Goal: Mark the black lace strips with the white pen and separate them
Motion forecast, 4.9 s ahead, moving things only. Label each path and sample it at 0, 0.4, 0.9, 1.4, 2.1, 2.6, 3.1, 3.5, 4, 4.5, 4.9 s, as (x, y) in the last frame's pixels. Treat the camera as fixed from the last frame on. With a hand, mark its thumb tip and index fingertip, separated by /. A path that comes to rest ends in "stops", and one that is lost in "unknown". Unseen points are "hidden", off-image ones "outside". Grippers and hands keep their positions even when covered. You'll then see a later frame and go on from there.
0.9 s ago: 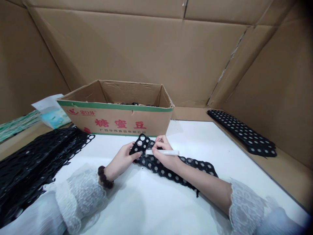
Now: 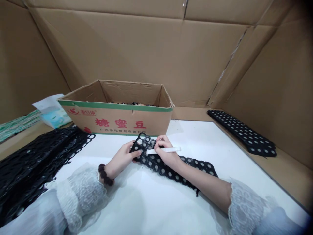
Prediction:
white pen: (164, 150) (161, 153) (163, 150) (162, 150) (159, 155) (161, 154) (163, 156) (161, 158) (162, 154) (161, 156) (159, 156)
left hand: (144, 151)/(143, 147) (144, 153)/(143, 149) (144, 151)/(144, 147) (144, 152)/(142, 150) stops
right hand: (155, 147)/(156, 151) (153, 148)/(155, 153) (155, 145)/(155, 151) (154, 146)/(154, 152) (151, 151)/(151, 153) (148, 154)/(151, 153) (152, 154)/(153, 155) (150, 157)/(152, 157) (151, 152)/(153, 154) stops

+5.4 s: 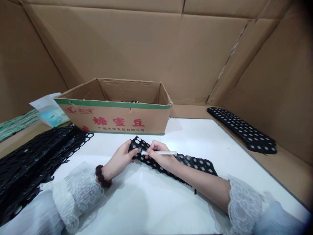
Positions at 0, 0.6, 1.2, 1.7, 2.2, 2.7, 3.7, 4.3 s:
white pen: (159, 153) (163, 149) (158, 154) (151, 174) (151, 171) (163, 153) (160, 155) (158, 156)
left hand: (141, 148)/(139, 148) (141, 149)/(138, 149) (139, 147)/(137, 149) (138, 151)/(134, 155) (139, 150)/(134, 154) (137, 145)/(136, 148) (140, 146)/(138, 153) (139, 158)/(141, 152)
right hand: (148, 151)/(151, 153) (152, 148)/(154, 151) (147, 152)/(149, 155) (138, 163)/(141, 163) (138, 158)/(140, 156) (152, 146)/(155, 152) (148, 150)/(150, 150) (146, 152)/(148, 154)

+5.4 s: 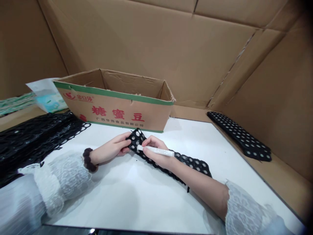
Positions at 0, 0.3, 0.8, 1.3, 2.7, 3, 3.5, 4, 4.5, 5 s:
white pen: (156, 150) (153, 152) (157, 148) (156, 148) (151, 151) (156, 147) (150, 154) (152, 154) (153, 153) (149, 159)
left hand: (133, 140)/(138, 140) (135, 147)/(140, 143) (133, 140)/(137, 135) (133, 140)/(136, 136) (134, 143)/(141, 135) (130, 139)/(134, 132) (131, 144)/(138, 136) (127, 138)/(133, 132) (127, 139)/(133, 132) (130, 142)/(136, 134)
right hand: (144, 149)/(145, 147) (142, 150)/(143, 146) (145, 148)/(146, 153) (145, 149)/(146, 155) (139, 150)/(140, 157) (145, 147)/(144, 156) (136, 152)/(137, 158) (140, 152)/(140, 163) (141, 150)/(140, 161) (135, 151)/(132, 165)

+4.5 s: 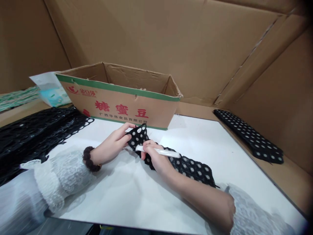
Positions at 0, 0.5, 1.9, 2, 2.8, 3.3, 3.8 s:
white pen: (158, 151) (153, 157) (158, 155) (158, 155) (162, 150) (172, 146) (176, 148)
left hand: (131, 135)/(137, 129) (134, 139)/(140, 131) (130, 135)/(136, 129) (130, 135)/(136, 129) (129, 134)/(136, 128) (132, 144)/(138, 133) (131, 138)/(134, 136)
right hand: (145, 148)/(144, 159) (139, 148)/(136, 162) (144, 148)/(143, 163) (143, 148)/(142, 163) (149, 144)/(151, 156) (162, 134)/(160, 146) (163, 134)/(161, 146)

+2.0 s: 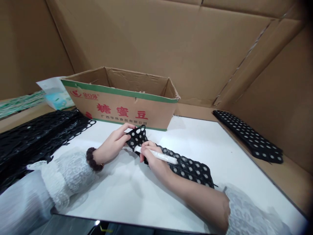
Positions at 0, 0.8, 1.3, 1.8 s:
white pen: (156, 155) (161, 150) (171, 146) (174, 147)
left hand: (130, 136)/(135, 130) (129, 134)/(135, 129) (132, 145)/(138, 134) (131, 139)/(134, 136)
right hand: (143, 148)/(142, 162) (148, 145)/(150, 155) (161, 135)/(159, 146) (161, 134)/(160, 146)

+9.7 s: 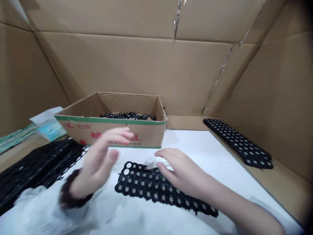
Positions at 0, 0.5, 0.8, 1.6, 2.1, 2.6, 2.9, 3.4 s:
white pen: (159, 164) (159, 164) (159, 164) (159, 164) (159, 164) (163, 168) (163, 176) (158, 185)
black dotted lace strip: (164, 188) (164, 186) (164, 188) (166, 191) (164, 189) (164, 191) (165, 192) (164, 194)
right hand: (162, 163)/(156, 158) (150, 173)/(149, 169) (150, 174)/(149, 170) (150, 179)/(147, 172) (150, 175)/(149, 172) (151, 175)/(150, 173) (150, 184)/(154, 188) (149, 201)/(152, 181)

